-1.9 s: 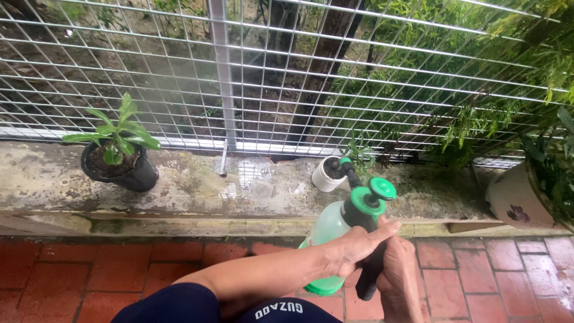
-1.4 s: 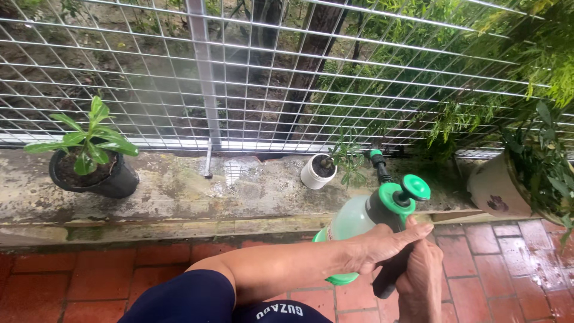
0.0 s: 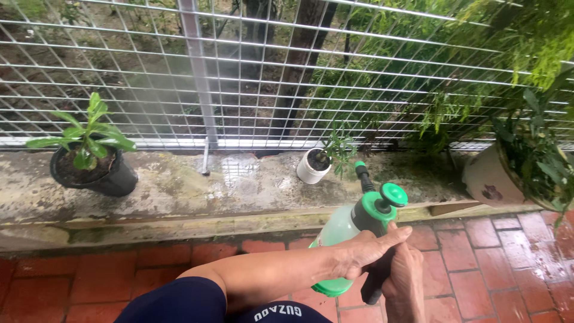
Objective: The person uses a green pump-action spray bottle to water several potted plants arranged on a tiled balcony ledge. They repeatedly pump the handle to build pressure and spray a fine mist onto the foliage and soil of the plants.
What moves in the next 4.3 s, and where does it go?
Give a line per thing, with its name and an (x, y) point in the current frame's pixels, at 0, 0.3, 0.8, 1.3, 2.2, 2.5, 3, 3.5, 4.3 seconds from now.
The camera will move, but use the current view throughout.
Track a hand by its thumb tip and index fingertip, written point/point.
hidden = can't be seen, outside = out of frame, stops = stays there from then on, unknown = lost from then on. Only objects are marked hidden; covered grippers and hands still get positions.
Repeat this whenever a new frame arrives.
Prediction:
green pump spray bottle: (355, 231) (361, 225) (322, 225) (320, 225) (349, 221) (319, 226) (316, 222) (362, 210) (313, 214)
left hand: (405, 229)/(389, 251) (413, 225)/(402, 251) (364, 217)/(358, 243) (365, 216)/(357, 240) (398, 218)/(385, 240) (363, 218)/(358, 243) (357, 215)/(354, 245) (412, 215)/(402, 240) (351, 207)/(351, 230)
right hand: (398, 227)/(385, 238) (407, 224)/(394, 239) (360, 216)/(349, 231) (360, 215)/(348, 231) (392, 214)/(379, 227) (357, 216)/(344, 230) (352, 213)/(340, 227) (404, 214)/(387, 224) (347, 206)/(336, 223)

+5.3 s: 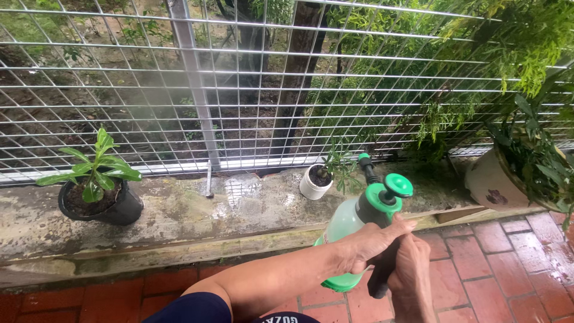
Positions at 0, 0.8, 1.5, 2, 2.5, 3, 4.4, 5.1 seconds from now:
green pump spray bottle: (361, 223) (311, 236) (359, 228) (335, 239) (319, 244) (356, 227) (339, 238) (353, 230)
left hand: (410, 223)/(404, 244) (352, 226)/(354, 250) (410, 229)/(396, 246) (378, 233)/(373, 256) (362, 237)/(360, 260) (409, 228)/(396, 247) (383, 231)/(379, 252) (402, 227)/(395, 248)
right hand: (402, 219)/(389, 233) (346, 223)/(336, 242) (402, 224)/(388, 239) (372, 230)/(359, 244) (355, 233)/(343, 249) (400, 222)/(386, 237) (375, 228)/(365, 244) (395, 222)/(380, 238)

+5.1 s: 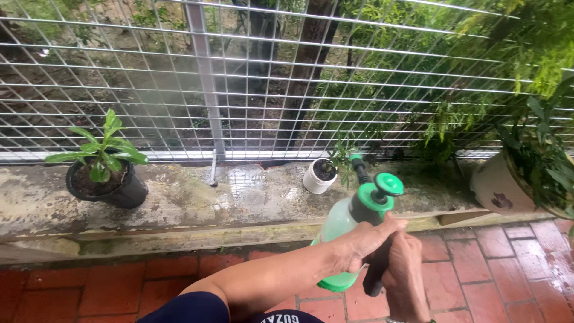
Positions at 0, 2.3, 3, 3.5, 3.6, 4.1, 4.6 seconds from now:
green pump spray bottle: (352, 223) (394, 223) (367, 238) (354, 228) (357, 227) (358, 231) (347, 238)
left hand: (402, 221)/(394, 242) (404, 237)/(419, 256) (432, 247)/(420, 265) (411, 225)/(395, 246) (414, 225)/(400, 246) (411, 221)/(399, 238) (399, 225)/(391, 245)
right hand: (395, 217)/(380, 232) (389, 241)/(381, 257) (419, 237)/(398, 244) (402, 221)/(383, 230) (406, 220)/(388, 231) (398, 218)/(384, 231) (387, 224)/(374, 238)

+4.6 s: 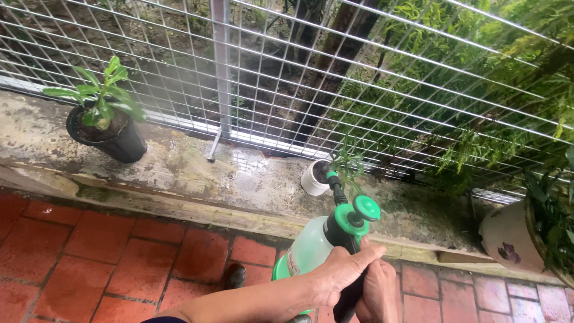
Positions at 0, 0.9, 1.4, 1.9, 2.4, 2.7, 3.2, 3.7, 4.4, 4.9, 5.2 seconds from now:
green pump spray bottle: (325, 247) (347, 246) (304, 244) (335, 247) (357, 247) (331, 245) (316, 246) (352, 242) (334, 249) (329, 253) (317, 249)
left hand: (380, 248)/(369, 266) (409, 252)/(391, 270) (358, 239)/(346, 260) (392, 252)/(382, 273) (424, 258)/(399, 273) (389, 248)/(374, 266) (370, 244)/(359, 265) (417, 251)/(392, 266) (395, 255)/(382, 273) (388, 261)/(370, 277) (373, 252)/(358, 270)
right hand: (370, 243)/(353, 254) (399, 246)/(380, 252) (350, 236)/(336, 248) (383, 246)/(365, 257) (412, 250)/(393, 259) (380, 242)/(364, 251) (361, 241)/(347, 247) (406, 243)/(389, 251) (389, 247)/(370, 259) (382, 255)/(366, 268) (369, 246)/(350, 255)

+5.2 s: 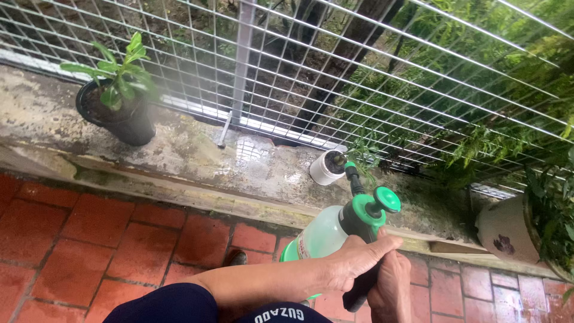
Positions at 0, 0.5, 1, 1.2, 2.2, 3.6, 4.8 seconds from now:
green pump spray bottle: (337, 236) (352, 225) (365, 231) (360, 234) (347, 218) (337, 233) (364, 225)
left hand: (399, 240)/(377, 256) (415, 229)/(398, 251) (431, 237)/(408, 258) (425, 242)/(403, 262) (408, 218)/(391, 239) (396, 234)/(376, 253) (428, 230)/(392, 243)
right hand: (389, 234)/(370, 243) (406, 225)/(389, 231) (419, 232)/(400, 241) (413, 238)/(394, 246) (397, 217)/(381, 228) (385, 231)/(368, 240) (414, 227)/(396, 236)

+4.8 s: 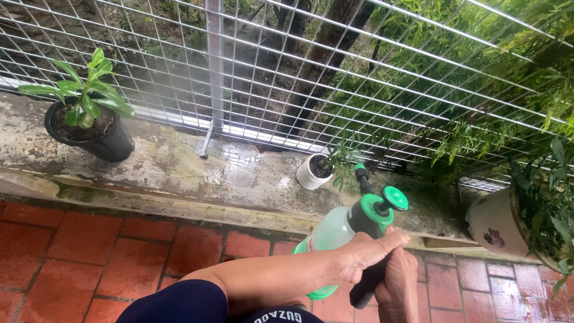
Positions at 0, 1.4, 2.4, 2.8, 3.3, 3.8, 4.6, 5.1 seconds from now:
green pump spray bottle: (346, 232) (343, 225) (315, 239) (322, 225) (352, 224) (337, 242) (321, 229) (352, 228)
left hand: (407, 237)/(376, 249) (404, 229)/(378, 243) (368, 237)/(354, 256) (377, 224)/(362, 243) (413, 230)/(392, 248) (396, 247)/(376, 265) (377, 229)/(359, 246) (417, 233)/(391, 248)
right hand: (396, 232)/(380, 242) (394, 222)/(377, 231) (360, 233)/(348, 237) (368, 219)/(354, 231) (400, 223)/(385, 229) (385, 240)/(372, 254) (368, 223)/(355, 233) (403, 224)/(387, 232)

